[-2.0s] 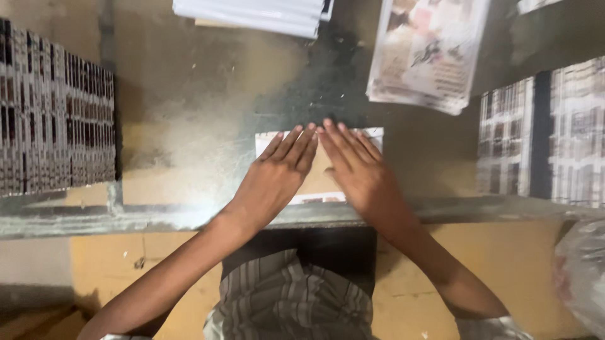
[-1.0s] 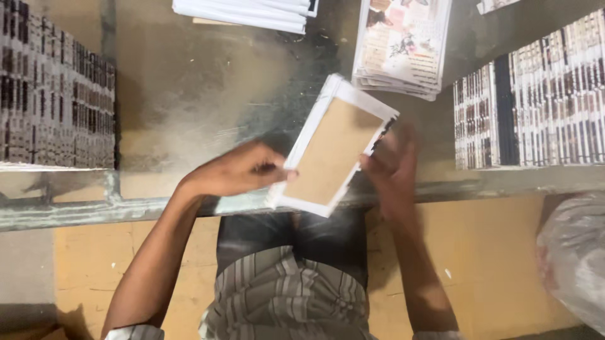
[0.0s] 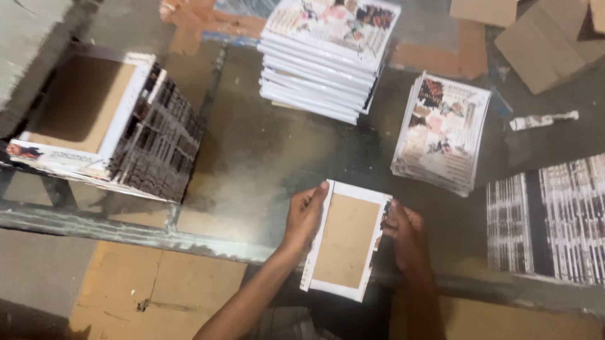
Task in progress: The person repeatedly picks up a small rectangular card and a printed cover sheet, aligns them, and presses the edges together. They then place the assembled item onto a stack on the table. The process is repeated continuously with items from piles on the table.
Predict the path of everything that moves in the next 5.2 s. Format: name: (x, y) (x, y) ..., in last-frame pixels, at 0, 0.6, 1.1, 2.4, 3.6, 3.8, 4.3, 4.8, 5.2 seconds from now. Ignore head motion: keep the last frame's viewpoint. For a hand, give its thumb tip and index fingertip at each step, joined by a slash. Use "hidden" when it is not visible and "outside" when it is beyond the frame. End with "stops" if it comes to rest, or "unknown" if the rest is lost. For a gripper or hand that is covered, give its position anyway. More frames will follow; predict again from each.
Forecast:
brown cardboard card wrapped in printed cover sheet: (346, 241) (345, 236) (337, 244) (335, 252) (335, 253) (335, 252) (338, 254) (334, 253) (388, 161)
left hand: (325, 184)/(336, 204) (327, 190)/(333, 195) (316, 201)/(322, 200) (333, 230)/(345, 200) (349, 142)/(346, 124) (371, 199)/(375, 186) (398, 203)/(417, 192) (369, 212)/(353, 203) (336, 186)/(337, 201)
right hand: (394, 203)/(380, 207) (386, 197)/(377, 201) (366, 205)/(363, 200) (360, 224)/(364, 203) (347, 244)/(358, 212) (347, 243)/(371, 208) (348, 243)/(414, 207) (338, 272)/(395, 213) (408, 244)/(456, 228)

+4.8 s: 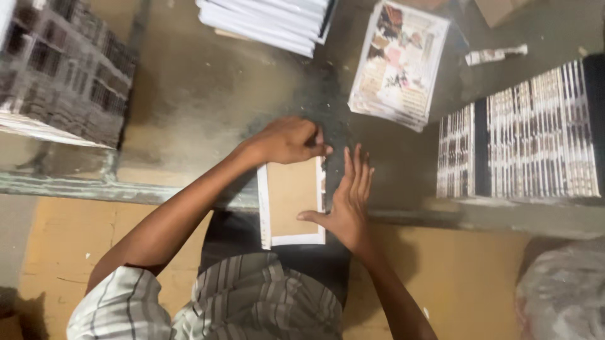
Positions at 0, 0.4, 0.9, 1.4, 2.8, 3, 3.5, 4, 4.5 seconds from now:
brown cardboard card wrapped in printed cover sheet: (292, 195) (342, 88) (330, 182) (308, 174) (306, 174) (311, 177) (316, 178) (313, 180) (319, 180)
left hand: (327, 151)/(312, 143) (286, 119)/(290, 138) (289, 136)/(307, 148) (287, 120)/(299, 136) (290, 117)/(299, 139) (295, 125)/(304, 132) (297, 139)/(307, 137) (298, 136)/(297, 137) (282, 142)/(295, 135)
right hand: (297, 213)/(353, 149) (366, 180)/(414, 161) (341, 181)/(348, 160) (359, 139)/(342, 147) (345, 137)/(329, 143) (345, 140)/(330, 144) (352, 141)/(339, 145) (347, 141)/(334, 146) (345, 153)/(341, 143)

